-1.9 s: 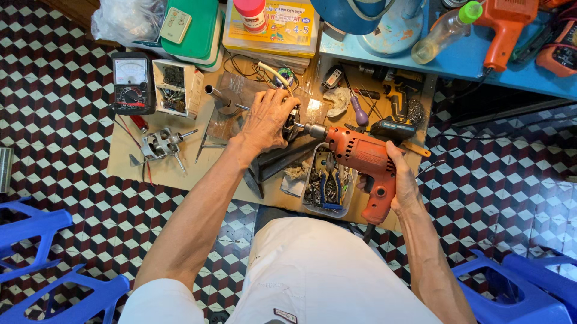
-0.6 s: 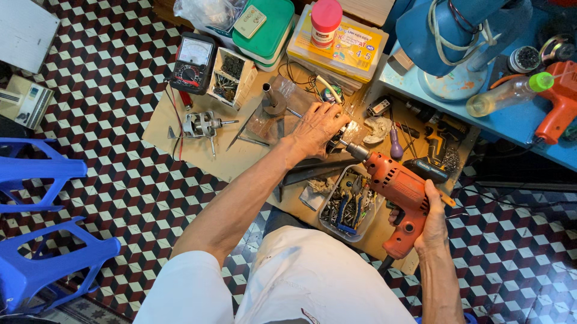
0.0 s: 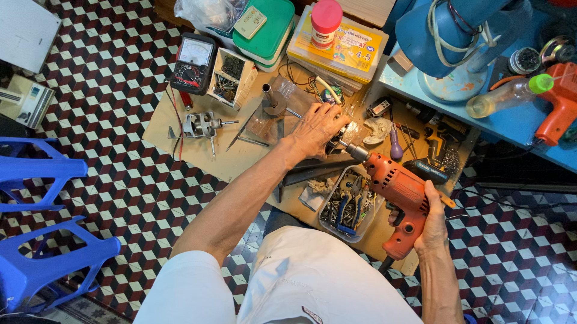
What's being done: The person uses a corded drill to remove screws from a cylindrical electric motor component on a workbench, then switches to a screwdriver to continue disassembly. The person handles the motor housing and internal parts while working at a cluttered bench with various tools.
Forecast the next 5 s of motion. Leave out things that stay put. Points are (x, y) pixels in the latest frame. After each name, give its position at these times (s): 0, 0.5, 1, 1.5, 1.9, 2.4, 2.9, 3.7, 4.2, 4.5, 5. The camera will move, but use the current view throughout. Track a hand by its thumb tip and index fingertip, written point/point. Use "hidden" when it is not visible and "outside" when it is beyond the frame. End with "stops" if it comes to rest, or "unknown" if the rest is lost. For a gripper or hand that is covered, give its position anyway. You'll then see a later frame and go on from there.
right hand: (429, 185)/(405, 184) (431, 185)/(404, 185) (429, 185)/(402, 186) (428, 187)/(404, 185) (428, 187)/(404, 183) (427, 183)/(399, 183) (436, 182)/(408, 185) (420, 199)/(412, 185) (422, 195)/(409, 186) (429, 186)/(410, 187) (422, 194)/(411, 186)

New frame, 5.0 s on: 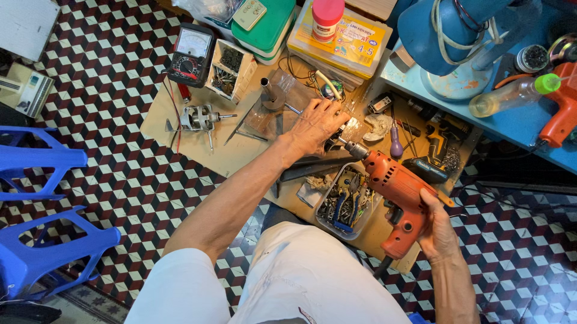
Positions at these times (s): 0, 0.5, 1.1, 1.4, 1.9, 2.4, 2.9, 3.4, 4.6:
right hand: (423, 193)/(412, 184) (419, 201)/(413, 185) (425, 195)/(415, 186) (430, 186)/(408, 196) (393, 212)/(400, 197) (399, 212)/(397, 200) (420, 202)/(404, 199) stops

